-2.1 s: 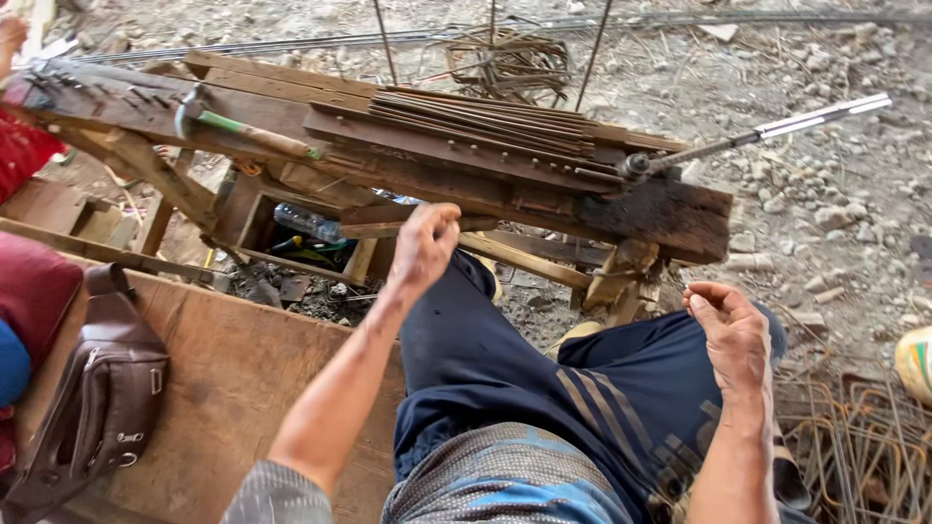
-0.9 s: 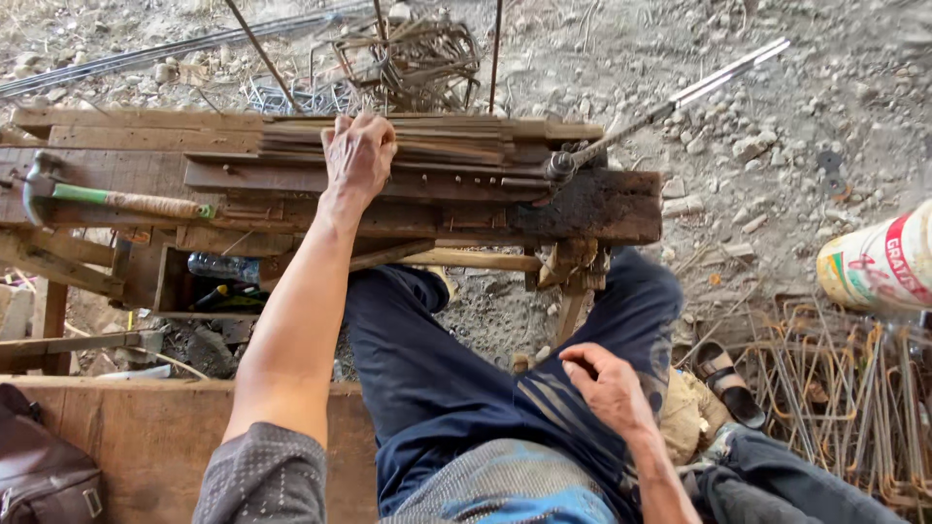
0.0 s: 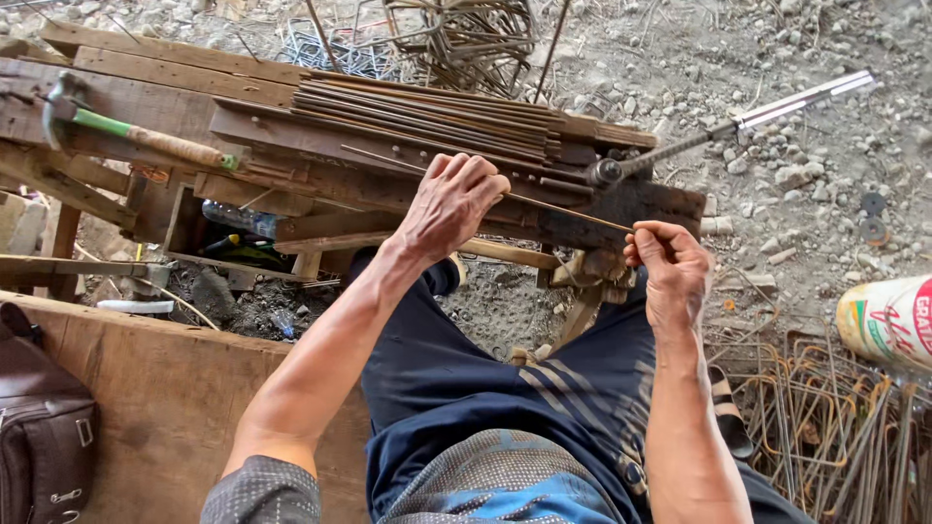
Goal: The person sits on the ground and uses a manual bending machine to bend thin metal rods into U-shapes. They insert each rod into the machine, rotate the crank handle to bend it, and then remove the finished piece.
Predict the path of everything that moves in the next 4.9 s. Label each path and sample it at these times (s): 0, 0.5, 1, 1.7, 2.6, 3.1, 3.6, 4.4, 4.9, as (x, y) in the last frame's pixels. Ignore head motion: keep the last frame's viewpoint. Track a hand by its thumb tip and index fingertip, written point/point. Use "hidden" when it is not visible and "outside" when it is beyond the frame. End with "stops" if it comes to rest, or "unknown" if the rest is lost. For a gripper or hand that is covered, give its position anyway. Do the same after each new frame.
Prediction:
thin metal rod: (488, 189) (483, 161) (491, 168) (486, 165) (488, 166) (495, 165) (489, 158) (488, 163) (480, 169)
long metal bending lever: (732, 127) (732, 127) (732, 127) (732, 127) (732, 127) (732, 127) (731, 126) (757, 164) (761, 304)
left hand: (503, 194)/(501, 191) (503, 166)/(503, 166) (481, 165)/(488, 157) (486, 165)/(493, 156) (486, 164)/(493, 157) (485, 163)/(490, 157) (485, 156)/(493, 153) (486, 163)/(493, 153) (483, 168)/(489, 155)
right hand: (639, 230)/(640, 227) (617, 200)/(617, 201) (619, 194)/(617, 196) (613, 192)/(614, 194) (613, 192)/(617, 195) (643, 185)/(641, 190) (759, 147)/(739, 109) (759, 163)/(773, 175) (765, 309)/(781, 337)

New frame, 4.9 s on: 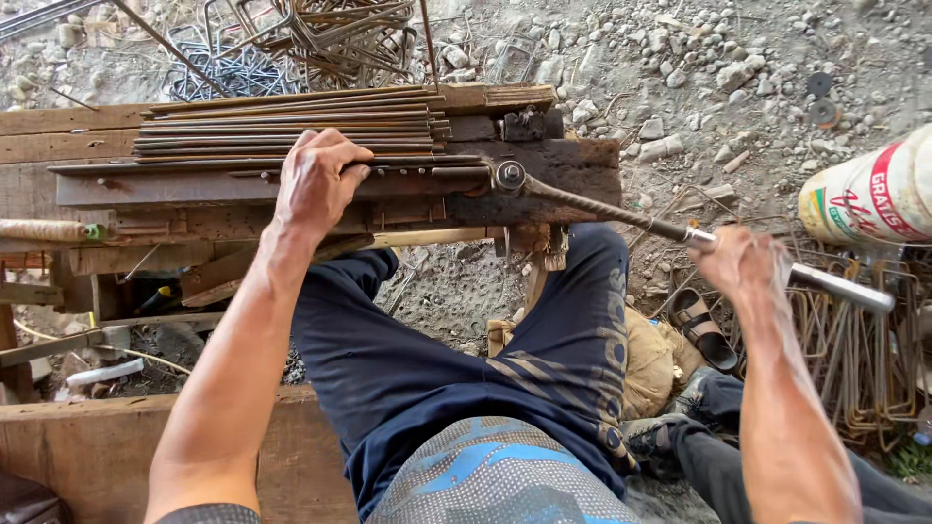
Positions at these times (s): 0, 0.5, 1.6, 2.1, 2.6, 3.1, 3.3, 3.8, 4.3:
thin metal rod: (364, 170) (358, 171) (505, 185) (505, 164) (511, 167) (527, 167) (536, 166) (542, 167) (528, 207)
long metal bending lever: (693, 237) (684, 275) (641, 60) (641, 60) (641, 60) (641, 60) (634, 54) (653, 78) (683, 142)
left hand: (367, 169)/(369, 153) (360, 174)/(356, 170) (503, 251)/(494, 216) (422, 180)/(424, 165) (438, 195)/(432, 171) (430, 186)/(432, 167) stops
right hand: (699, 242)/(719, 266) (680, 282)/(695, 295) (573, 224)/(574, 219) (588, 170)/(579, 167) (585, 172)/(578, 170) (609, 107)/(601, 76) (634, 81)/(612, 67) (653, 93)/(673, 90) (665, 147)/(702, 159)

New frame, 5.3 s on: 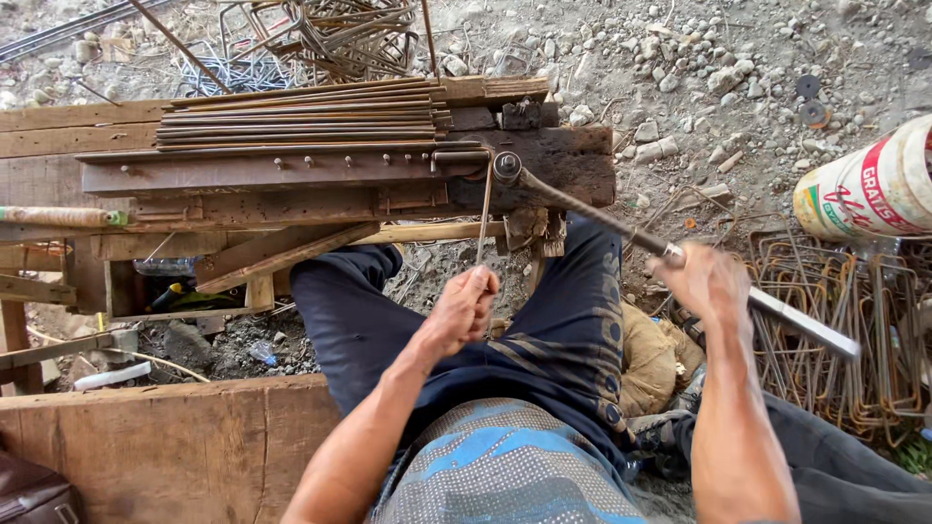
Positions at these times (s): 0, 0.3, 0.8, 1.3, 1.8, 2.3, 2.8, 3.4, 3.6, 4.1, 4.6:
thin metal rod: (485, 218) (488, 221) (494, 219) (472, 176) (462, 204) (486, 183) (490, 141) (496, 134) (493, 135) (490, 156) (470, 145)
long metal bending lever: (673, 253) (680, 237) (681, 217) (684, 194) (685, 205) (672, 184) (684, 152) (644, 79) (623, 49) stops
left hand: (482, 264)/(494, 288) (490, 301)/(495, 304) (511, 299)/(503, 317) (506, 294)/(510, 295) (510, 320)/(509, 324) (537, 301)/(531, 303) (447, 140)/(453, 140) (449, 134)/(451, 139) (454, 133)/(461, 136) (454, 138)/(458, 150) (418, 171)/(412, 152)
right hand: (654, 262)/(677, 278) (665, 245)/(690, 258) (658, 224)/(685, 233) (668, 197)/(692, 215) (667, 206)/(688, 222) (496, 242)/(492, 233) (550, 138)/(542, 140) (550, 140)/(538, 134) (541, 137)/(558, 153) (525, 170)/(551, 196) (538, 138)/(548, 148)

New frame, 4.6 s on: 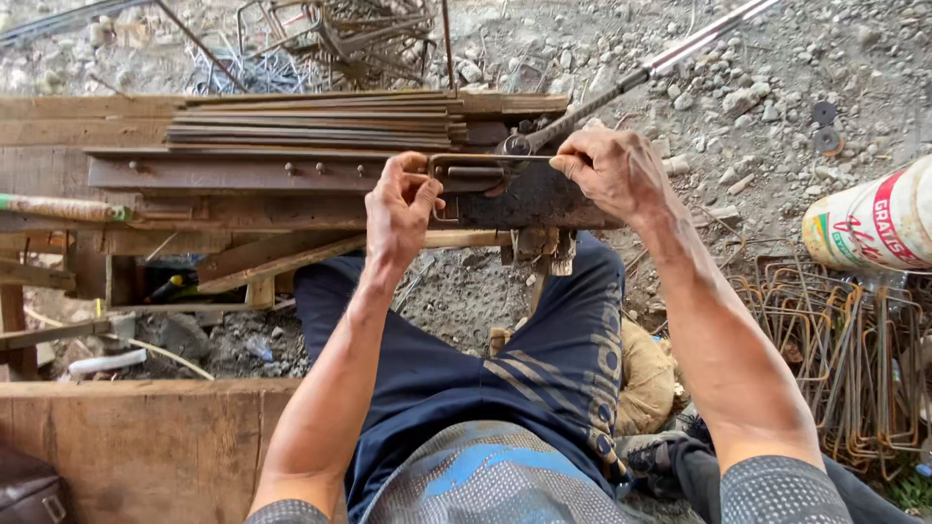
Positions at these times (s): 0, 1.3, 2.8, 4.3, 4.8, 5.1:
thin metal rod: (488, 157) (506, 166) (484, 191) (476, 207) (501, 216) (513, 211)
long metal bending lever: (650, 70) (652, 63) (698, 261) (738, 228) stops
left hand: (433, 182)/(428, 161) (443, 208)/(438, 174) (513, 259)/(528, 252) (559, 285)/(556, 281) (495, 226)/(497, 217) (483, 255)/(494, 244)
right hand: (558, 153)/(567, 164) (642, 88)/(637, 72) (668, 263)/(701, 277) (538, 265)/(534, 255) (522, 216)/(512, 242) (531, 206)/(536, 237)

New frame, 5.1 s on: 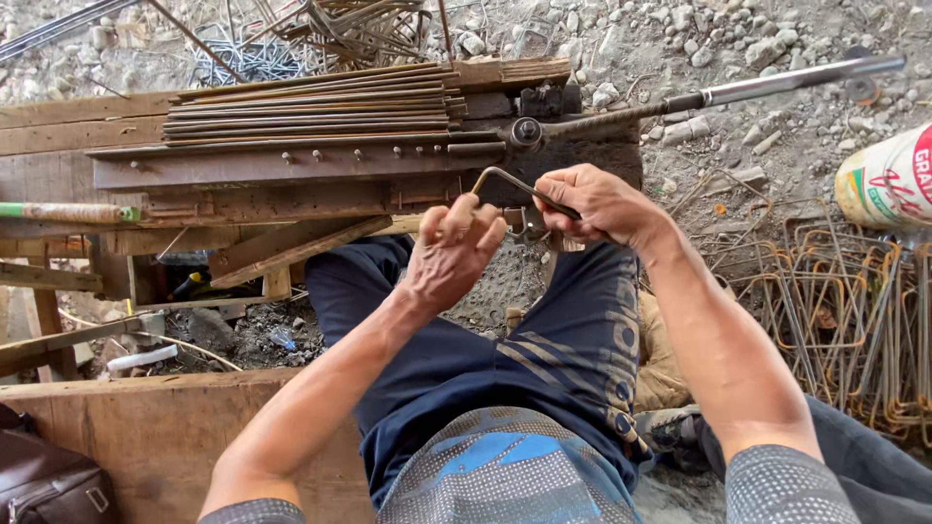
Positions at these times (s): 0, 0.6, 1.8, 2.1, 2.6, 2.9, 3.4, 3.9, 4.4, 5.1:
thin metal rod: (517, 185) (472, 140) (486, 150) (487, 156) (483, 167) (479, 167) (479, 164) (480, 168) (458, 113) (476, 158)
long metal bending lever: (705, 98) (705, 98) (671, 39) (681, 56) (713, 187) (707, 235) (704, 245) (711, 223) (711, 215) (718, 145)
left hand: (489, 234)/(500, 221) (501, 203)/(507, 176) (502, 207)/(496, 174) (505, 202)/(493, 207) (500, 199)/(488, 213) (500, 197)/(491, 211) (502, 202)/(492, 209) (466, 202)/(462, 192) (498, 168)/(498, 130) (503, 204)/(500, 163)
right hand: (535, 178)/(542, 210) (544, 140)/(554, 141) (650, 69)/(684, 57) (668, 81)/(688, 71) (678, 198)/(718, 209) (677, 242)/(703, 253) (679, 250)/(698, 261) (678, 231)/(709, 245) (682, 221)/(708, 235) (692, 147)/(725, 159)

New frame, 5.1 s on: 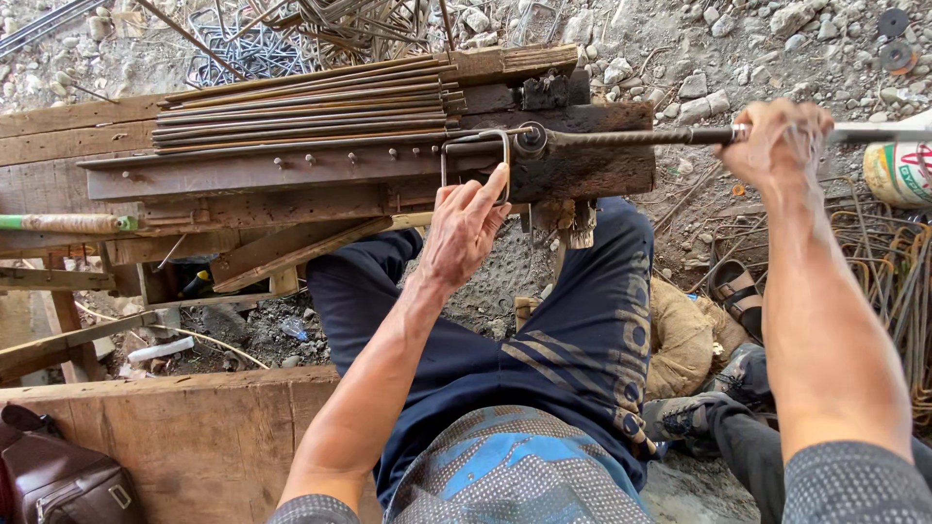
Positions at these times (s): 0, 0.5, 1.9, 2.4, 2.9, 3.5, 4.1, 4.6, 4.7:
thin metal rod: (476, 160) (477, 166) (473, 161) (476, 153) (418, 47) (146, 105) (94, 97) stops
long metal bending lever: (738, 134) (686, 21) (695, 290) (723, 199) (726, 208) (724, 218) (737, 223) (727, 218) (724, 221)
left hand: (506, 207)/(502, 165) (509, 209)/(507, 168) (510, 203)/(508, 167) (469, 141)/(490, 164) (357, 49)/(359, 33) (134, 76)/(136, 84) (74, 129)/(48, 108) (257, 92)/(264, 94) (272, 98)/(272, 89)
right hand: (710, 135)/(746, 147) (674, 51)/(682, 21) (678, 289)/(701, 309) (698, 189)/(733, 220) (707, 192)/(733, 228) (710, 209)/(725, 241) (711, 218)/(736, 245) (700, 209)/(723, 235) (703, 206)/(727, 246)

